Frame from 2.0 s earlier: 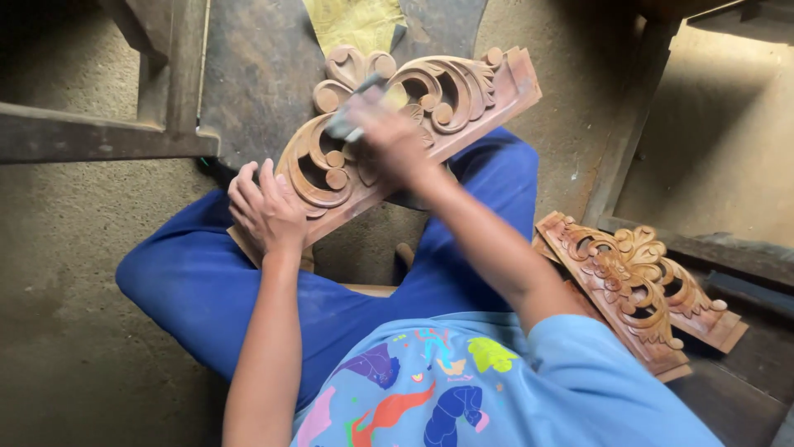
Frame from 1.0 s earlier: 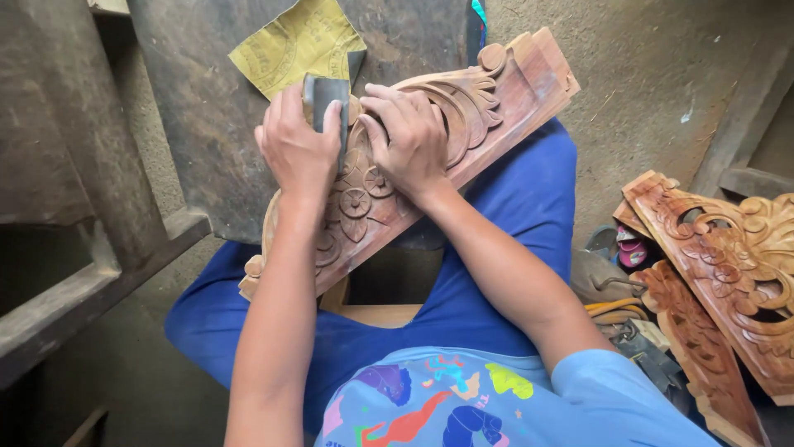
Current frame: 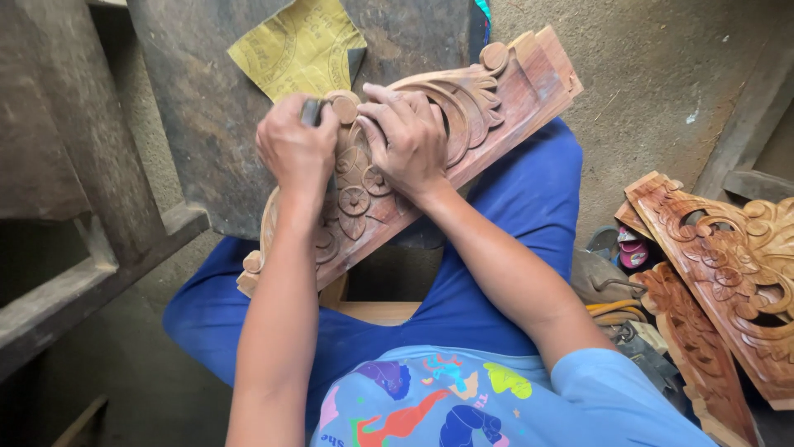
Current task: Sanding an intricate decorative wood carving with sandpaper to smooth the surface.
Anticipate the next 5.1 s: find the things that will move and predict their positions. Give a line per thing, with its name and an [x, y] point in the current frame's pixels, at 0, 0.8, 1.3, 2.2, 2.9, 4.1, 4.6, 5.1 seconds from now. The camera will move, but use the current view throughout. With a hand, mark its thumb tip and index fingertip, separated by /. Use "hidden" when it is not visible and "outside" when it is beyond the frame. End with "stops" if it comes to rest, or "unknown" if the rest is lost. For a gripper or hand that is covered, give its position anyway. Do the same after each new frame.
pale carved wooden floral panel: [382, 168] [376, 166] [362, 175] [362, 190] [382, 189] [294, 246] [292, 235] [291, 235]
folded grey and yellow sandpaper: [313, 113] [313, 102] [306, 143] [329, 181] [332, 185] [319, 177] [301, 156] [286, 138]
left hand: [328, 106]/[316, 106] [324, 97]/[319, 98] [299, 101]/[274, 107] [310, 146]/[301, 140] [318, 144]/[317, 137] [283, 214]/[261, 192] [297, 200]/[264, 184] [298, 197]/[264, 182]
right hand: [356, 114]/[360, 109] [360, 118]/[363, 107] [358, 123]/[358, 116] [353, 129]/[353, 119] [355, 127]/[357, 122] [316, 193]/[329, 179] [302, 163]/[299, 150] [299, 149]/[308, 140]

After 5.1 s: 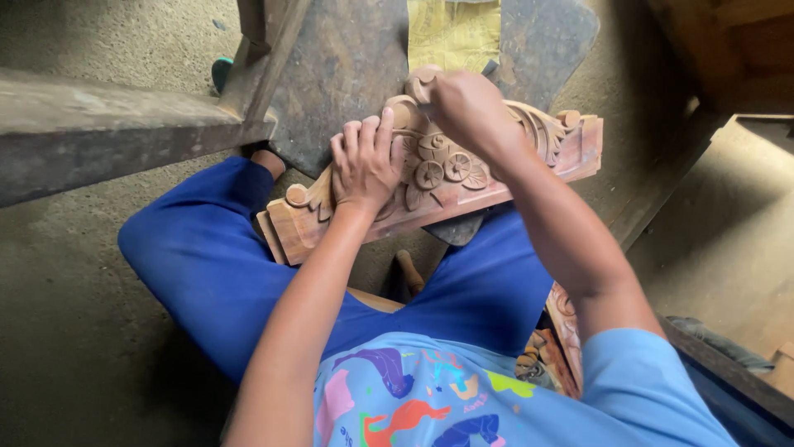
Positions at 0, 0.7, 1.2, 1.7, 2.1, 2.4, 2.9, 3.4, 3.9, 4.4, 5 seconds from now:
pale carved wooden floral panel: [437, 159] [440, 166] [441, 167] [459, 190] [459, 190] [449, 189] [440, 178] [442, 184] [433, 172] [436, 154] [438, 187]
folded grey and yellow sandpaper: [426, 89] [413, 104] [488, 98] [494, 239] [441, 238] [585, 152] [482, 147] [470, 168] [519, 169] [514, 149] [425, 193]
left hand: [399, 138]/[384, 106] [401, 142]/[389, 110] [396, 144]/[385, 114] [461, 247]/[467, 229] [433, 259]/[427, 259] [361, 231]/[350, 211] [363, 212]/[324, 178] [379, 229]/[338, 177] [356, 236]/[345, 175] [344, 212]/[333, 154] [332, 238]/[329, 194]
right hand: [431, 105]/[440, 105] [408, 111]/[410, 101] [477, 109]/[489, 107] [475, 251]/[514, 209] [435, 256]/[451, 246] [578, 155]/[595, 141] [449, 174]/[462, 139] [475, 200]/[459, 175] [519, 201]/[514, 175] [512, 178]/[510, 152] [432, 213]/[424, 192]

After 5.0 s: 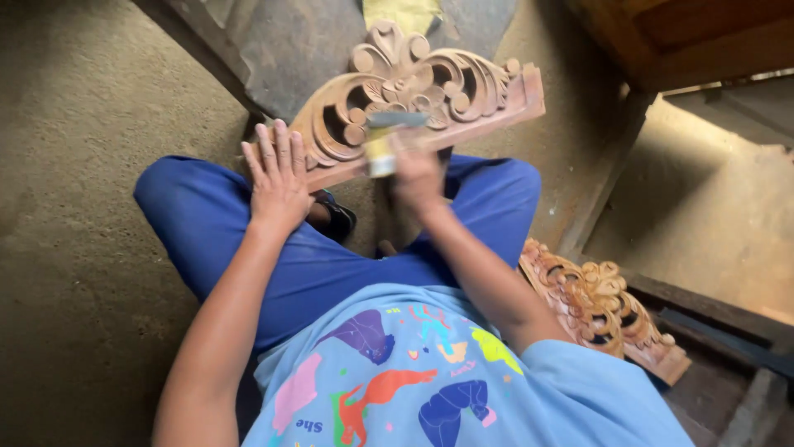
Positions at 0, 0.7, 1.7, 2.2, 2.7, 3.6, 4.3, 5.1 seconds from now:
pale carved wooden floral panel: [402, 106] [417, 105] [402, 95] [395, 90] [392, 83] [390, 79] [398, 81] [400, 82]
folded grey and yellow sandpaper: [393, 137] [539, 117] [386, 140] [368, 141] [344, 109] [366, 123] [363, 133] [356, 155]
left hand: [304, 188]/[296, 132] [331, 191]/[300, 132] [242, 117]/[262, 124] [246, 117]/[264, 124] [254, 116]/[264, 132] [260, 117]/[270, 127] [263, 118]/[276, 132] [270, 134]/[280, 154]
right hand: [402, 158]/[391, 134] [528, 141]/[532, 116] [395, 165]/[375, 144] [367, 163]/[353, 152] [350, 134]/[334, 118] [359, 152]/[338, 129] [356, 160]/[335, 140] [342, 147]/[352, 152]

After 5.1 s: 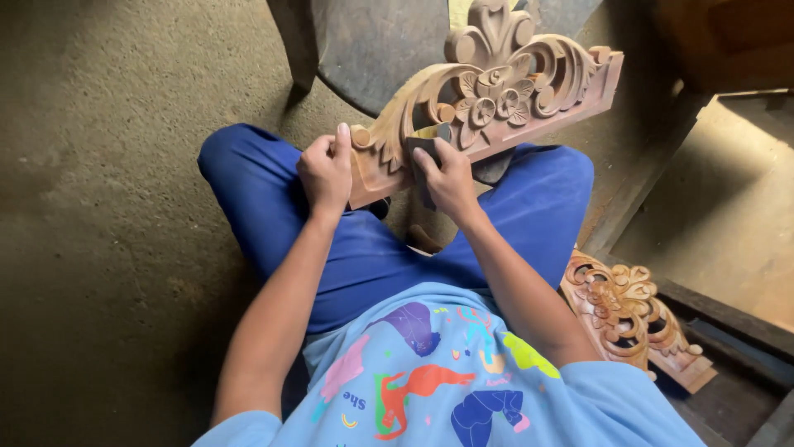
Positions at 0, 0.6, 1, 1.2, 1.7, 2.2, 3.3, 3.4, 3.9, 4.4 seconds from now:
pale carved wooden floral panel: [493, 97] [506, 102] [500, 99] [502, 105] [502, 97] [503, 103] [491, 111] [493, 121] [489, 116] [474, 120]
folded grey and yellow sandpaper: [423, 159] [399, 171] [378, 184] [405, 158] [405, 148] [429, 104] [437, 151] [515, 136] [576, 145] [587, 142]
left hand: [343, 127]/[346, 147] [362, 135]/[363, 151] [356, 135]/[360, 160] [352, 136]/[358, 164] [345, 129]/[359, 145] [342, 130]/[358, 143] [335, 130]/[343, 149] [346, 130]/[346, 128] [398, 153]/[390, 114] [424, 156]/[428, 105]
right hand: [411, 150]/[419, 155] [400, 144]/[393, 139] [389, 153]/[392, 159] [418, 135]/[414, 132] [402, 157]/[395, 158] [406, 115]/[401, 98] [435, 183]/[417, 169] [502, 160]/[493, 140] [551, 165]/[551, 148] [550, 155]/[550, 140]

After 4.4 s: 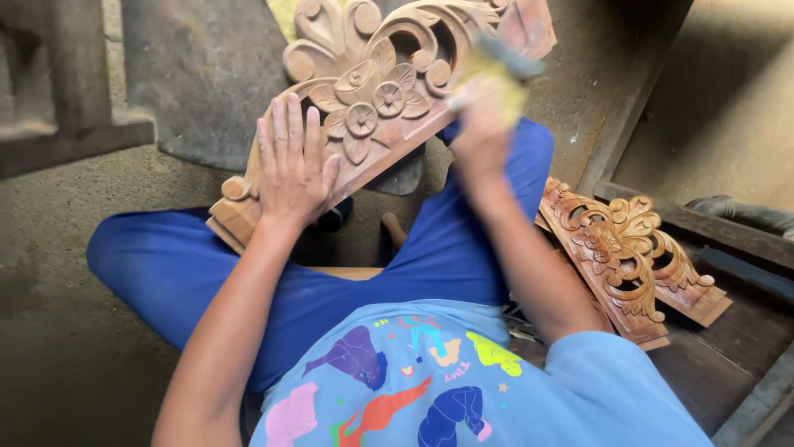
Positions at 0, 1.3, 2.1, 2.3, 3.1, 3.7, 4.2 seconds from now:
pale carved wooden floral panel: [370, 99] [370, 120] [368, 108] [372, 92] [367, 83] [371, 90] [377, 92]
folded grey and yellow sandpaper: [499, 72] [449, 121] [460, 54] [453, 48] [457, 74] [479, 93] [476, 81]
left hand: [338, 160]/[311, 108] [369, 137]/[346, 82] [346, 27]/outside [348, 22]/outside [349, 19]/outside [354, 26]/outside [361, 27]/outside
right hand: [465, 104]/[458, 87] [450, 154]/[429, 132] [455, 78]/[451, 66] [447, 62]/[451, 59] [432, 57]/[438, 56] [440, 84]/[455, 77] [444, 67]/[461, 51]

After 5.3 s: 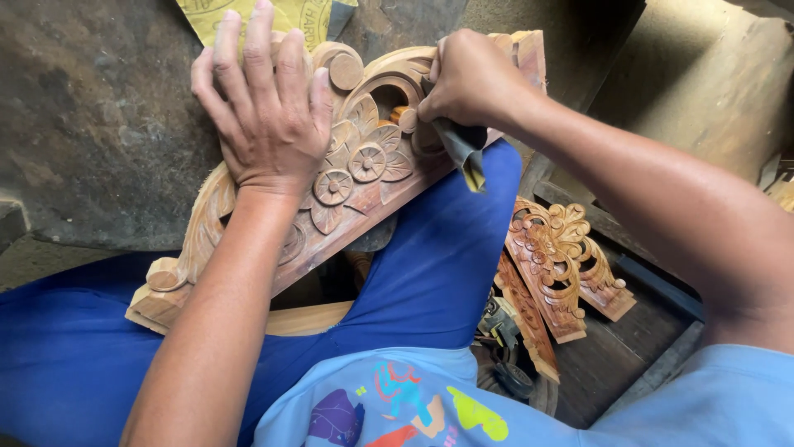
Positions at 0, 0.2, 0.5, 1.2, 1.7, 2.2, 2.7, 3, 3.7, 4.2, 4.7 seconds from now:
pale carved wooden floral panel: [345, 165] [342, 164] [338, 162] [340, 157] [334, 141] [341, 83] [390, 124] [402, 108] [362, 138] [314, 157] [300, 104]
folded grey and yellow sandpaper: [463, 149] [459, 142] [419, 149] [372, 104] [422, 126] [417, 113] [381, 187] [217, 164] [320, 320] [255, 356] [203, 120]
left hand: [321, 66]/[291, 28] [319, 64]/[286, 33] [306, 63]/[282, 30] [294, 55]/[270, 23] [286, 59]/[270, 20] [302, 28]/outside [379, 126]/[350, 79] [282, 157]/[208, 114] [366, 339]/[323, 289] [243, 317]/[253, 230] [249, 134]/[184, 48]
right hand: [432, 116]/[446, 101] [439, 91]/[453, 78] [418, 121]/[406, 100] [349, 161]/[337, 124] [397, 150]/[453, 88] [420, 118]/[407, 97] [356, 198]/[348, 175] [518, 132]/[531, 132] outside outside outside

